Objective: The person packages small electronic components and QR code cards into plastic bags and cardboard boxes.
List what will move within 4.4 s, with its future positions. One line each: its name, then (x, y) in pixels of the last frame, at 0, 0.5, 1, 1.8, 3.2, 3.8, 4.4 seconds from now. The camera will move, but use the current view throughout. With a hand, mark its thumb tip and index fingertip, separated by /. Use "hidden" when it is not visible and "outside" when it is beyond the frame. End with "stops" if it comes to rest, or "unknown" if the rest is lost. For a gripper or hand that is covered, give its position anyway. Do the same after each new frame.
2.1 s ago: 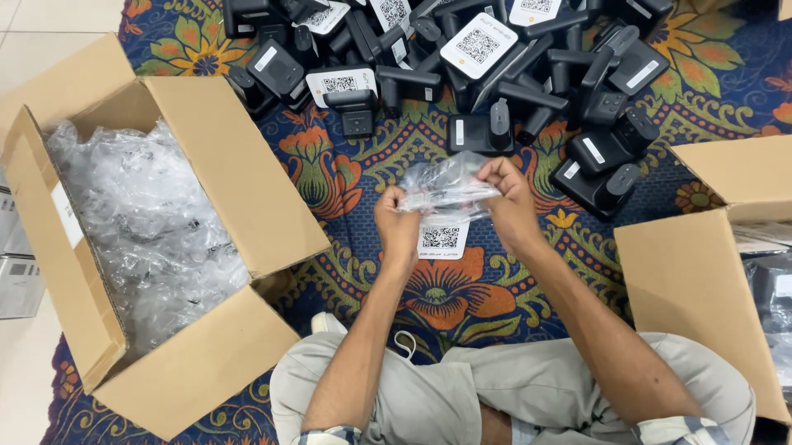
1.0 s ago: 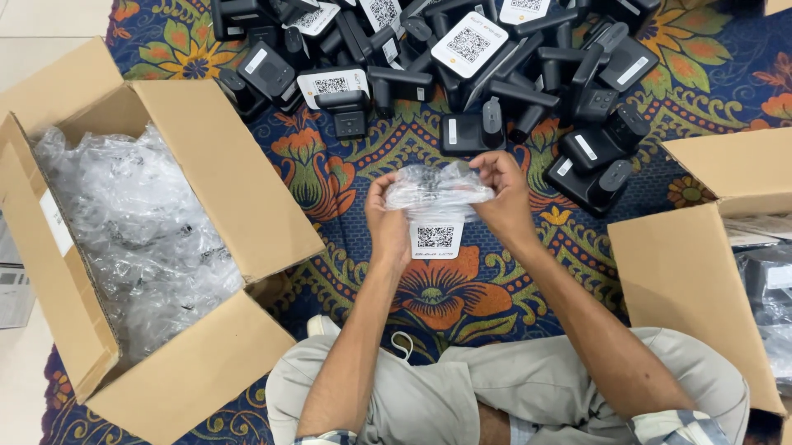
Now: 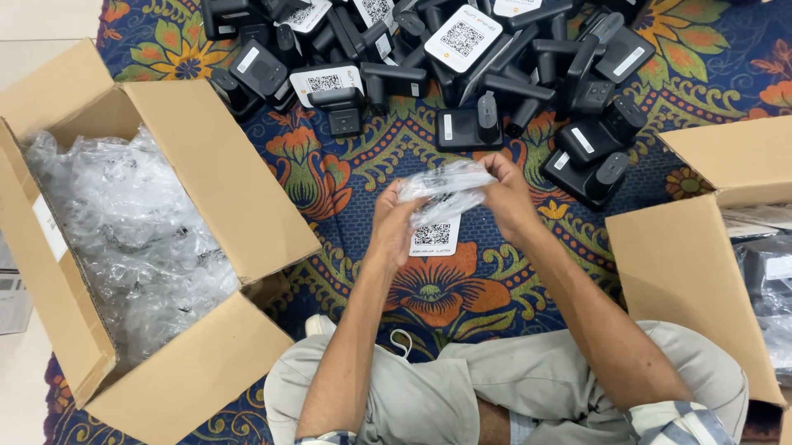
clear plastic bag: (445, 189) (434, 191) (439, 183) (443, 197) (446, 223) (433, 174) (421, 189)
black stand with white QR code face: (433, 231) (433, 231) (433, 231) (433, 231) (500, 163) (471, 207) (485, 200)
left hand: (426, 194)/(423, 182) (409, 190)/(404, 172) (428, 189)/(412, 162) (410, 188)/(425, 187) (413, 203)/(434, 214) (414, 211)/(404, 197) (427, 225)/(422, 210)
right hand: (469, 176)/(475, 172) (460, 192)/(461, 171) (452, 192)/(458, 183) (463, 185)/(472, 181) (522, 143)/(518, 135) (488, 181)/(476, 178) (511, 164)/(490, 169)

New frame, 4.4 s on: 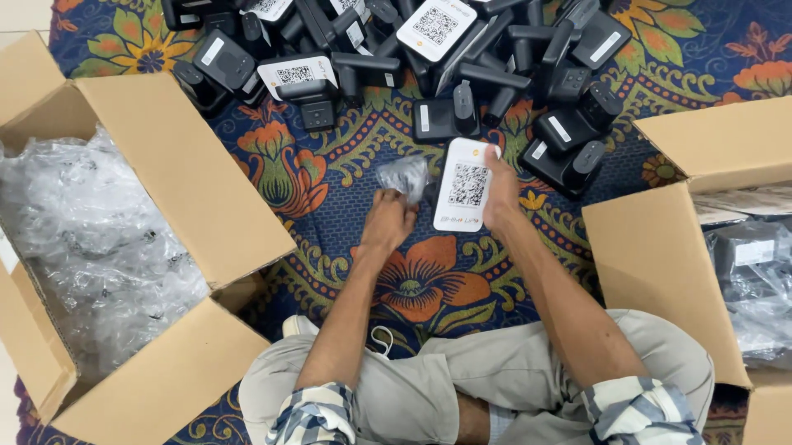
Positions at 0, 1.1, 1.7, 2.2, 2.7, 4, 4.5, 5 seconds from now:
clear plastic bag: (403, 177) (412, 193) (415, 215) (418, 212) hidden hidden (434, 204) (433, 217)
black stand with white QR code face: (467, 185) (448, 182) (441, 179) (440, 176) (433, 187) (421, 180) (408, 174) (420, 181)
left hand: (411, 213)/(406, 198) (411, 211)/(410, 204) (408, 211)/(405, 206) (410, 202)/(410, 202) (411, 196)/(401, 196) (414, 195)/(404, 192) (408, 191)/(403, 187) (414, 196)/(405, 192)
right hand: (492, 147)/(472, 153) (466, 158)/(462, 152) (447, 184)/(451, 178) (445, 181)/(453, 168) (438, 196)/(451, 163) (456, 194)/(471, 187) (450, 194)/(457, 180) (456, 191)/(465, 184)

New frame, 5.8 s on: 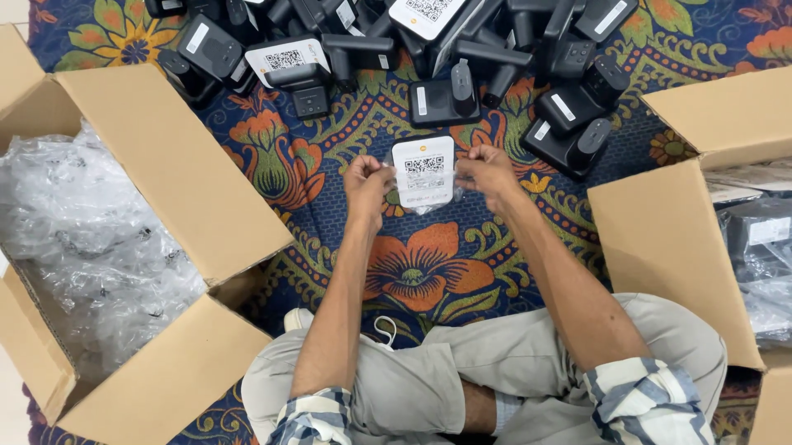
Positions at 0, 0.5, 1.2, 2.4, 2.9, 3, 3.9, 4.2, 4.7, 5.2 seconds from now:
clear plastic bag: (426, 192) (421, 181) (420, 190) (423, 162) (421, 166) (422, 166) (430, 162) (427, 160) (416, 166) (421, 161)
left hand: (391, 169)/(378, 168) (388, 156)/(372, 158) (394, 155)/(397, 152) (380, 141)/(388, 138) (379, 142)/(388, 143) (380, 140)/(384, 141) (393, 166)/(401, 152) (387, 167)/(397, 155) (398, 171)/(389, 149) (401, 160)/(407, 167)
right hand: (457, 165)/(470, 159) (453, 168)/(466, 162) (442, 186)/(451, 169) (465, 131)/(466, 120) (466, 137)/(462, 127) (466, 136)/(461, 127) (492, 116)/(480, 95) (436, 181)/(431, 138) (451, 161)/(434, 150) (443, 144)/(441, 151)

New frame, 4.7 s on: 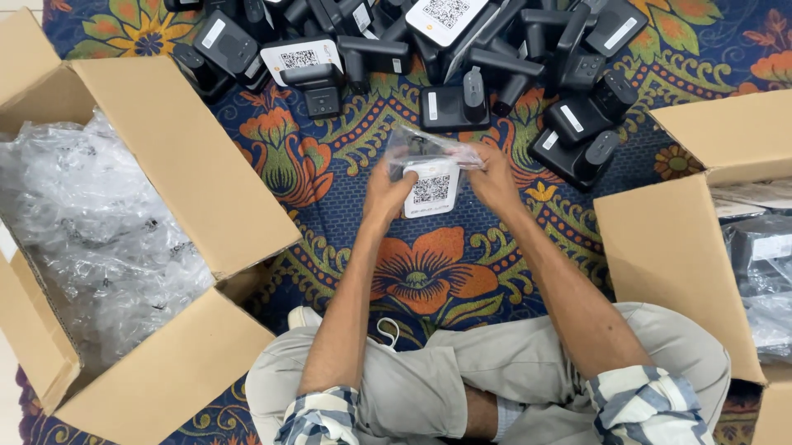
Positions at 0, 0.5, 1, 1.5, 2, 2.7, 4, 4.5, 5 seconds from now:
clear plastic bag: (431, 167) (436, 163) (435, 175) (431, 194) (436, 200) (440, 205) (438, 216) (435, 219) (432, 208)
black stand with white QR code face: (432, 185) (437, 189) (435, 199) (432, 214) (437, 220) (439, 223) (434, 224) (434, 225) (432, 208)
left hand: (412, 171)/(404, 148) (417, 160)/(421, 168) (413, 172)/(428, 159) (420, 171)/(418, 169) (425, 182)/(429, 178) (432, 189)/(434, 187) (434, 221)/(444, 200) (433, 221)/(439, 199) (430, 186)/(424, 180)
right hand: (465, 165)/(449, 152) (459, 147)/(456, 154) (445, 159)/(441, 167) (436, 173)/(427, 174) (436, 174)/(430, 171) (450, 171)/(439, 172) (439, 188)/(446, 184) (442, 180)/(438, 196) (434, 196)/(433, 178)

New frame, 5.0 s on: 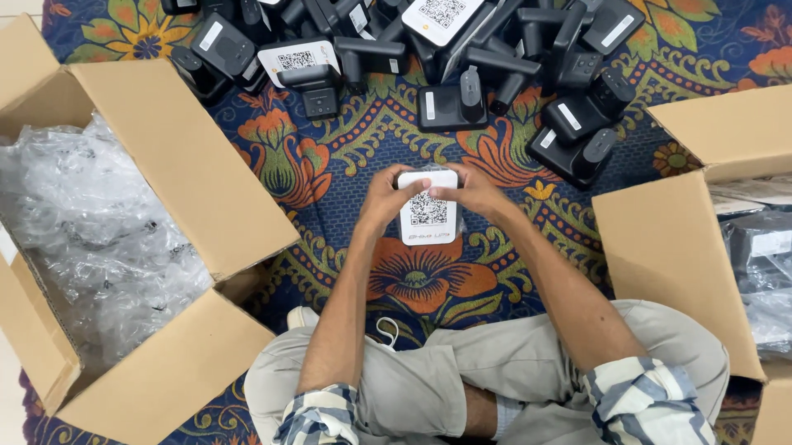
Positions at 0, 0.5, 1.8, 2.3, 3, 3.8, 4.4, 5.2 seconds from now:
clear plastic bag: (428, 206) (417, 171) (449, 153) (477, 167) outside outside outside outside
black stand with white QR code face: (428, 206) (417, 171) (451, 153) (481, 169) outside outside outside outside
left hand: (425, 184)/(419, 178) (398, 159)/(401, 158) (418, 167)/(425, 149) (437, 183)/(433, 177) (756, 241)/outside outside outside (776, 274)/(788, 197)
right hand: (430, 194)/(429, 176) (445, 158)/(455, 162) (449, 185)/(458, 119) (481, 203)/(491, 127) outside outside outside outside

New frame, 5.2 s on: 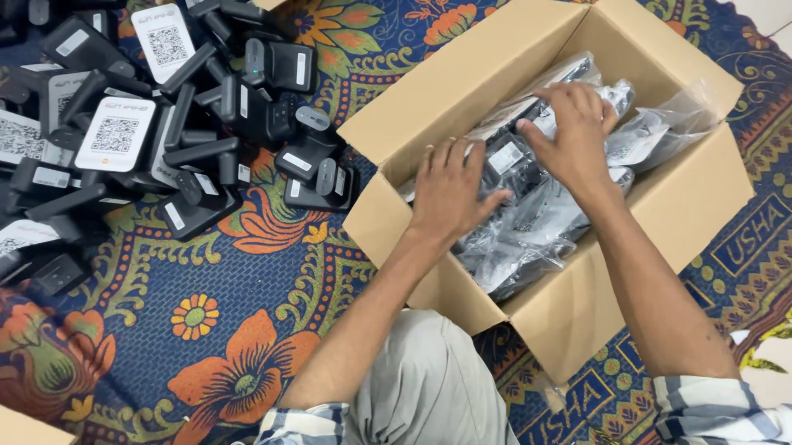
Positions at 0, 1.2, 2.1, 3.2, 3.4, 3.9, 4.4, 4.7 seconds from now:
black stand with white QR code face: (198, 205) (198, 205) (202, 191) (216, 271) (227, 277) (211, 289) (171, 315) (159, 321)
left hand: (508, 202)/(476, 141) (218, 319)/(176, 281) (230, 284)/(193, 259) (219, 286)/(203, 274) (219, 282)/(204, 277) (213, 285)/(206, 264) (158, 322)/(142, 313) outside
right hand: (520, 128)/(538, 96) (216, 309)/(192, 275) (240, 196)/(219, 156) (247, 245)/(230, 236) (260, 252)/(238, 242) (218, 286)/(208, 260) (176, 307)/(148, 286) (139, 348)/(122, 336)

